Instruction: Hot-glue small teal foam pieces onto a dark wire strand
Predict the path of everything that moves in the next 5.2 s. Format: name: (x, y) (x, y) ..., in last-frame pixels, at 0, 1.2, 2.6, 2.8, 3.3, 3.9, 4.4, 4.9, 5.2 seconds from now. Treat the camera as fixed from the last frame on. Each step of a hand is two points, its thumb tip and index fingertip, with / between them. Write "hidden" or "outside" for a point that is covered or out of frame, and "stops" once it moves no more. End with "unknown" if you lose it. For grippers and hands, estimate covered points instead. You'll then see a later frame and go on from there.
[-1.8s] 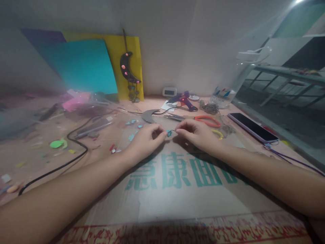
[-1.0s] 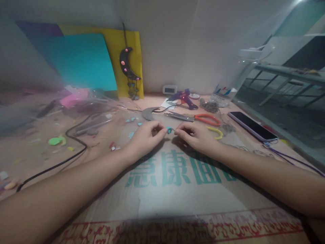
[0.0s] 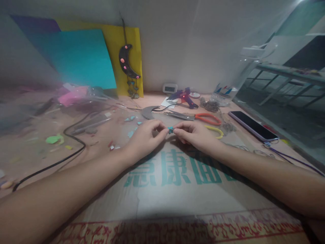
left hand: (167, 130)/(165, 135) (169, 133)/(166, 137) (170, 134)/(167, 136) (169, 133)/(166, 136) (169, 133)/(168, 135) (165, 123)/(168, 130) (164, 129)/(165, 127) (157, 125)/(163, 126) (164, 126)/(164, 128)

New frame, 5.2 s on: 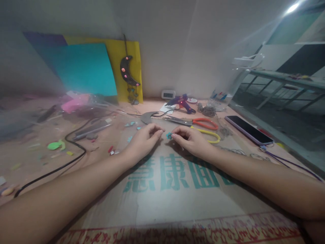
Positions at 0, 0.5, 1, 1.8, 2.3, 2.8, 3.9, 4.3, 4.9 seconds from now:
left hand: (162, 131)/(163, 133) (160, 135)/(161, 134) (162, 135)/(162, 133) (160, 134)/(163, 131) (161, 135)/(163, 133) (160, 132)/(162, 130) (164, 133)/(166, 136) (167, 138)/(167, 139) (166, 137)/(164, 141)

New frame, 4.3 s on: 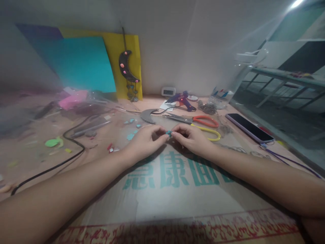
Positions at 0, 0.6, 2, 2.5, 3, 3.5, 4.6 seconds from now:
left hand: (167, 136)/(167, 137) (166, 134)/(164, 139) (163, 133)/(165, 130) (168, 135)/(166, 136) (167, 132)/(166, 138) (162, 128)/(163, 129) (161, 128)/(164, 126)

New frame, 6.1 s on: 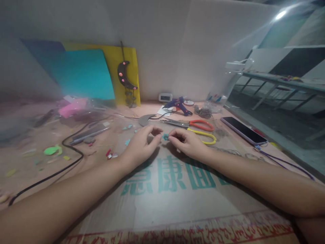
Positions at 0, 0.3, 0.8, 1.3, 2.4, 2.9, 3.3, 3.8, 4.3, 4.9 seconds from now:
teal foam pieces on a dark strand: (166, 137) (166, 138) (165, 137) (163, 135) (161, 129) (145, 119) (147, 119) (154, 123) (157, 125) (157, 124)
scissors with orange and yellow handles: (190, 125) (190, 125) (190, 125) (190, 125) (195, 117) (191, 122) (188, 125) (183, 130) stops
left hand: (161, 135)/(162, 133) (163, 138)/(162, 140) (164, 138)/(162, 143) (161, 135)/(160, 141) (157, 130)/(157, 135) (143, 121)/(145, 127) (145, 121)/(146, 128) (150, 126)/(152, 130) (151, 129)/(155, 133) (153, 130)/(155, 135)
right hand: (169, 138)/(169, 141) (168, 138)/(169, 142) (169, 138)/(168, 141) (176, 130)/(172, 126) (190, 125)/(192, 113) unknown

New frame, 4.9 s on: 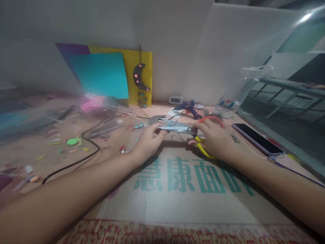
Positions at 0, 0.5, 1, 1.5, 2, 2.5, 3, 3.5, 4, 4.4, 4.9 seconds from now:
teal foam pieces on a dark strand: (170, 125) (170, 127) (170, 128) (170, 128) (174, 132) (180, 141) stops
scissors with orange and yellow handles: (195, 132) (195, 132) (196, 134) (201, 125) (196, 128) stops
left hand: (165, 131)/(166, 136) (166, 131)/(169, 134) (166, 129)/(169, 130) (167, 128)/(166, 134) (170, 132)/(170, 138) (176, 142)/(173, 147) (178, 144)/(176, 148) (177, 144)/(175, 148) (176, 143)/(177, 143) (176, 144)/(173, 147) (178, 143)/(177, 146)
right hand: (189, 141)/(194, 129) (189, 142)/(193, 130) (191, 141)/(194, 131) (193, 132)/(196, 121) (197, 132)/(194, 125) (185, 142)/(183, 141) (182, 144)/(180, 142) (184, 140)/(180, 146) (182, 143)/(181, 145) (181, 145)/(180, 148) (182, 143)/(182, 146)

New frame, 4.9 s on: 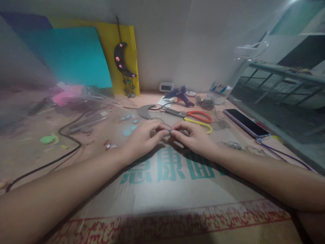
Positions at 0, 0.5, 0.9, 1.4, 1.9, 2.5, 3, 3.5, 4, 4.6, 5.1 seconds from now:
teal foam pieces on a dark strand: (169, 133) (167, 129) (167, 129) (168, 131) (168, 134) (169, 132) (165, 132) (164, 130) (164, 128) (168, 131) (168, 131)
left hand: (168, 133)/(166, 136) (165, 131)/(163, 135) (165, 131)/(162, 135) (165, 131)/(163, 136) (168, 136)/(164, 139) (165, 132)/(165, 136) (163, 131)/(161, 136) (163, 129)/(161, 134) (163, 128)/(162, 133) (165, 131)/(165, 135) (167, 132)/(166, 134)
right hand: (171, 132)/(172, 135) (174, 133)/(170, 132) (173, 132)/(169, 131) (173, 131)/(172, 126) (171, 134)/(171, 135) (176, 125)/(171, 129) (176, 124)/(175, 128) (184, 112)/(185, 118) (186, 116)/(184, 117) (171, 131)/(170, 134) (171, 130)/(171, 135)

